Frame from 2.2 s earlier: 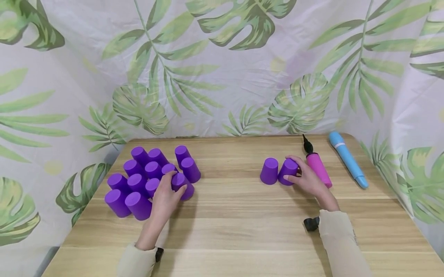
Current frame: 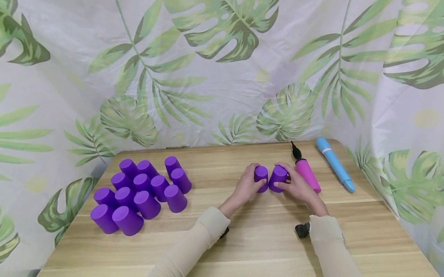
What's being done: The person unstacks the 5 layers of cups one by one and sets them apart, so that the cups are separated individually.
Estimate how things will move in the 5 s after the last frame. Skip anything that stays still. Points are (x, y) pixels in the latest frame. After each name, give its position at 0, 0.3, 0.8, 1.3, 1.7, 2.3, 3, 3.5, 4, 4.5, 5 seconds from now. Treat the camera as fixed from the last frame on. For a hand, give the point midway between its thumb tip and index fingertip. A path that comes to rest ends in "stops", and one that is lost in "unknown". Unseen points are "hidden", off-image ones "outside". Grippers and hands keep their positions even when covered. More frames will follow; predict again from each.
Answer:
purple plastic cup: (261, 178) (254, 181) (208, 201) (155, 215) stops
purple plastic cup: (278, 178) (278, 178) (278, 178) (278, 178) (278, 178) (278, 178) (277, 178) (262, 179) (221, 181) (202, 181) (197, 181)
left hand: (253, 171) (245, 174) (200, 195) (145, 210) (146, 209) stops
right hand: (267, 173) (266, 173) (266, 172) (267, 173) (267, 172) (266, 173) (267, 173) (253, 173) (210, 178) (190, 178) (186, 179)

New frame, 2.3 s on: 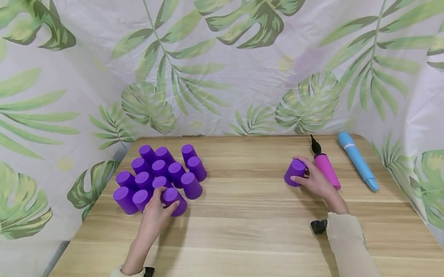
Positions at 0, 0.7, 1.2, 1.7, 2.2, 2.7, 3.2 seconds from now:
purple plastic cup: (295, 173) (295, 173) (279, 173) (237, 172) (217, 171) (213, 171) (213, 171)
right hand: (284, 166) (284, 167) (269, 166) (226, 169) (206, 168) (202, 168) (202, 170)

